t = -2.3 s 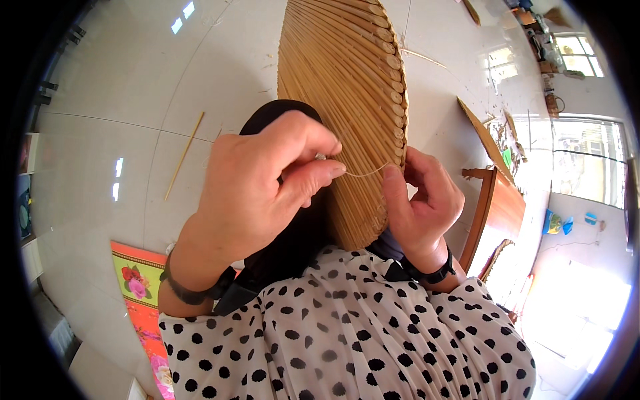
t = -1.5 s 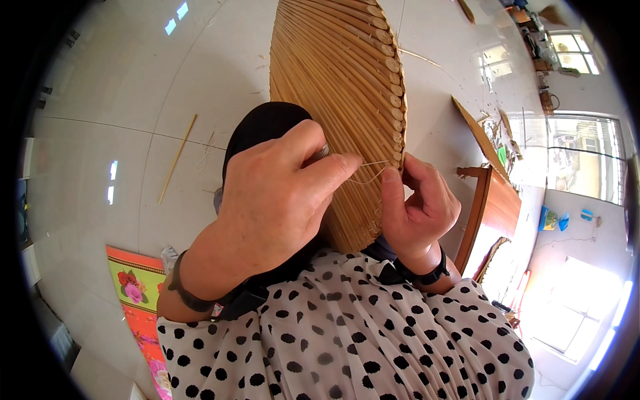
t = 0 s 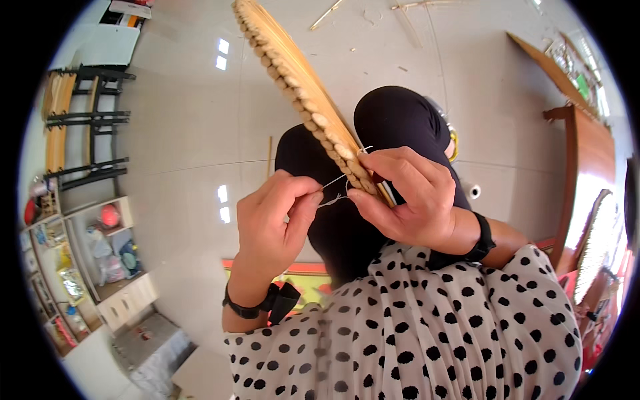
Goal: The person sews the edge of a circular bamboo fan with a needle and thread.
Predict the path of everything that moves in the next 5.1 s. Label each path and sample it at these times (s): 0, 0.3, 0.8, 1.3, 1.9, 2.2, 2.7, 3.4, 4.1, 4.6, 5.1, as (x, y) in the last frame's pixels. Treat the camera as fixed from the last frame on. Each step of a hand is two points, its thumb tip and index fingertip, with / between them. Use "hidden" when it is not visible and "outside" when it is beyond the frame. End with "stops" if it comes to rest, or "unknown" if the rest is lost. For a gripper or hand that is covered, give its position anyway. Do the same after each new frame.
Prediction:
round bamboo fan: (315, 100) (323, 88) (332, 78) (333, 74) (331, 91) (341, 108) (326, 105) (311, 89) (318, 89) (317, 87) (322, 91)
needle with white thread: (333, 182) (322, 189) (321, 188) (323, 187) (342, 179) (352, 174) (353, 175) (332, 184) (345, 183) (339, 185) (342, 178)
left hand: (313, 192)/(316, 188) (301, 204)/(306, 194) (302, 200)/(311, 185) (303, 200)/(314, 185) (325, 192)/(341, 169) (334, 194)/(355, 162) (335, 199)/(350, 169) (323, 191)/(328, 174) (334, 183)/(335, 171) (325, 190)/(332, 172) (325, 192)/(339, 166)
right hand: (354, 190)/(366, 160) (362, 203)/(369, 160) (367, 205)/(374, 156) (368, 206)/(369, 157) (376, 190)/(378, 149) (381, 182)/(382, 147) (379, 181)/(375, 147) (355, 198)/(356, 160) (364, 191)/(364, 150) stops

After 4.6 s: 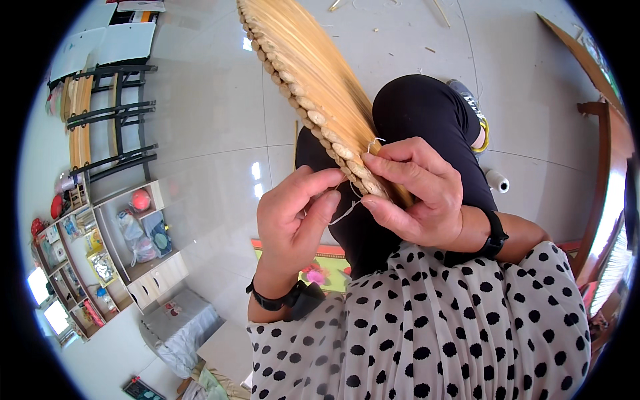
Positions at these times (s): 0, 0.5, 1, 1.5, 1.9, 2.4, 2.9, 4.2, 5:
round bamboo fan: (315, 88) (321, 92) (336, 108) (337, 110) (332, 102) (322, 80) (327, 75) (327, 76) (327, 82)
needle with white thread: (344, 190) (346, 186) (347, 184) (357, 175) (357, 174) (341, 184) (335, 190) (340, 190) (351, 175)
left hand: (331, 195)/(337, 178) (329, 198)/(342, 173) (335, 196)/(352, 168) (335, 190)/(350, 169) (333, 187)/(340, 177) (320, 203)/(325, 192) (319, 210)/(321, 197) (330, 194)/(329, 182) (339, 189)/(337, 179)
right hand: (366, 199)/(368, 157) (369, 198)/(372, 159) (380, 191)/(380, 154) (388, 184)/(385, 149) (376, 191)/(376, 156) (368, 199)/(371, 159) (368, 202)/(370, 157) (365, 201)/(367, 160) (375, 193)/(378, 151)

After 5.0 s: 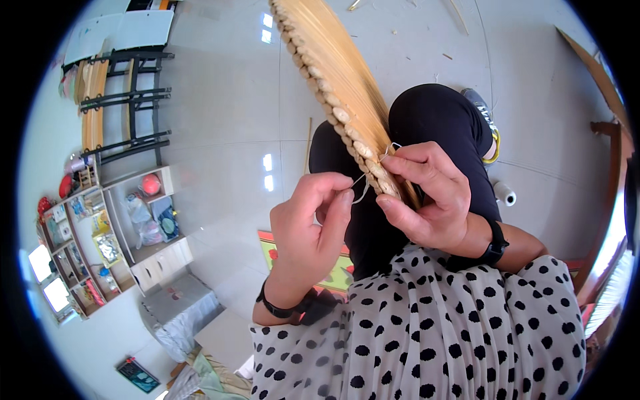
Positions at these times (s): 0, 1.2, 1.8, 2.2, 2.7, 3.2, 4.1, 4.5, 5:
round bamboo fan: (340, 90) (332, 111) (325, 112) (322, 103) (335, 107) (337, 106) (332, 93) (326, 95) (338, 104)
needle with white thread: (357, 180) (356, 177) (348, 180) (352, 186) (338, 188) (326, 195) (342, 191) (343, 192) (354, 181)
left hand: (345, 192)/(343, 184) (346, 185)/(341, 179) (342, 185)/(335, 183) (343, 187)/(342, 188) (328, 186)/(326, 185) (318, 189)/(316, 186) (334, 189)/(333, 184) (333, 193)/(335, 185) (345, 178)/(350, 175)
right hand: (378, 199)/(385, 160) (386, 189)/(383, 152) (365, 197)/(366, 164) (367, 199)/(369, 166) (405, 167)/(400, 142) (396, 167)/(394, 142) (361, 200)/(368, 163) (361, 199)/(366, 168) (365, 177)/(382, 158)

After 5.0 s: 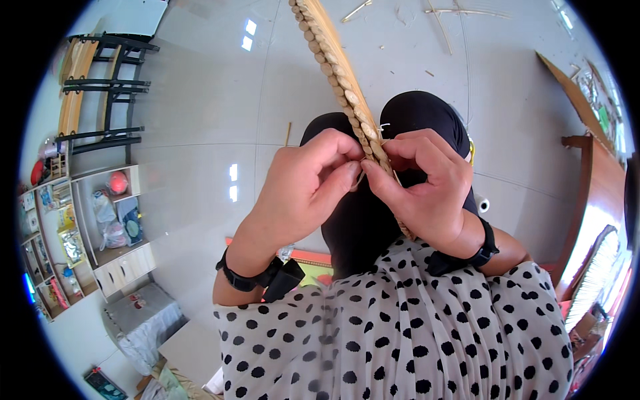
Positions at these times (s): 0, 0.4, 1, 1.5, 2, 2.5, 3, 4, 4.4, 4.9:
round bamboo fan: (350, 92) (348, 97) (359, 104) (367, 98) (359, 99) (359, 95) (360, 95) (353, 98) (342, 83) (345, 74)
needle with white thread: (359, 168) (365, 174) (357, 170) (366, 157) (359, 156) (365, 154) (366, 155) (368, 156) (357, 159) (339, 171)
left hand: (350, 164)/(356, 162) (354, 174)/(356, 174) (331, 186)/(337, 186) (342, 175)/(346, 172) (339, 163)/(337, 159) (346, 168)/(346, 159) unknown
right hand: (369, 165)/(388, 147) (374, 167)/(392, 152) (398, 155)/(414, 143) (413, 153)/(426, 140) (409, 153)/(421, 137) (412, 152)/(421, 138) (412, 152)/(423, 139) (396, 158)/(411, 142) (366, 168)/(386, 146) (362, 177)/(381, 138)

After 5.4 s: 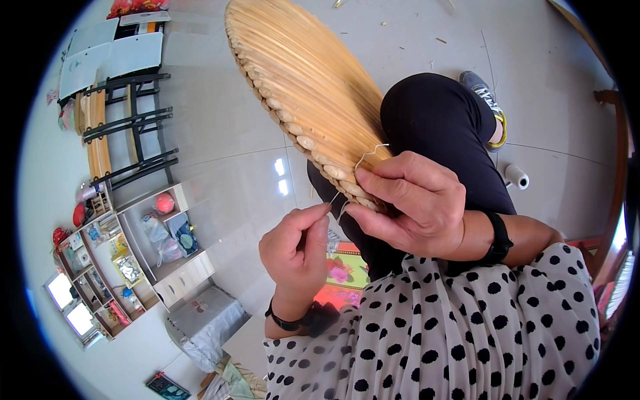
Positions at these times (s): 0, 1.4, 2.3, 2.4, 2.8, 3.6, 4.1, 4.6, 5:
round bamboo fan: (312, 95) (303, 97) (313, 93) (313, 92) (308, 106) (305, 112) (307, 115) (302, 115) (297, 129)
needle with white thread: (334, 198) (329, 194) (321, 180) (321, 180) hidden hidden hidden (355, 129) (355, 129)
left hand: (320, 217)/(322, 208) (321, 202)/(320, 196) (323, 188)/(306, 175) (321, 187)/(303, 173) (293, 180)/(280, 183) (294, 184)/(272, 194) (298, 178)/(264, 177) (230, 194)/(202, 151) (248, 130)/(247, 109)
right hand: (353, 208)/(361, 175) (348, 202)/(350, 170) (354, 199)/(350, 165) (354, 201)/(350, 166) (329, 221)/(321, 193) (334, 235)/(319, 201) (339, 234)/(321, 199) (347, 217)/(328, 181) (341, 178)/(312, 146)

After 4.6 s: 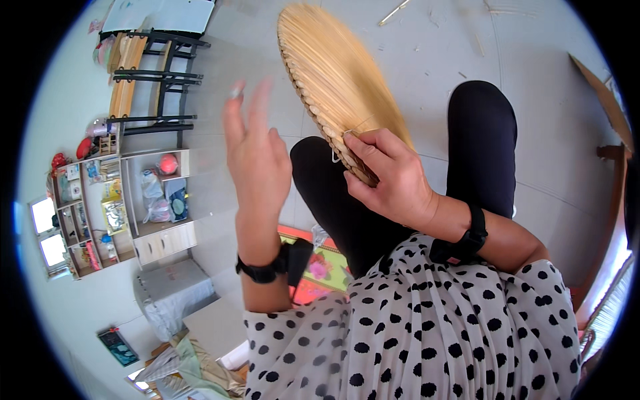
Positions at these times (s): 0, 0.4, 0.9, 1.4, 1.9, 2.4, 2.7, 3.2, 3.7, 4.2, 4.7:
round bamboo fan: (342, 90) (332, 102) (348, 74) (379, 57) (359, 92) (361, 116) (355, 114) (338, 111) (337, 111) (317, 123) (317, 123)
needle with white thread: (337, 148) (337, 148) (337, 148) (337, 148) (337, 148) (337, 148) (337, 148) (356, 122) (369, 123) (341, 146) (335, 171)
left hand: (269, 129)/(268, 83) (294, 93)/(301, 74) (307, 79)/(299, 73) (387, 125)/(371, 77) (432, 166)/(397, 124) (446, 206)/(414, 159) (442, 213)/(411, 160) (337, 129)/(329, 125) (342, 146)/(328, 147) (318, 163)/(298, 172) (306, 184)/(289, 186)
right hand: (356, 174)/(350, 139) (360, 141)/(345, 111) (391, 56)/(388, 34) (368, 34)/(398, 23) (389, 68)/(402, 42) (397, 114)/(413, 87) (393, 105)/(403, 95) (362, 126)/(374, 114) (362, 119)/(378, 119) (366, 130)/(352, 106) (345, 171)/(329, 167)

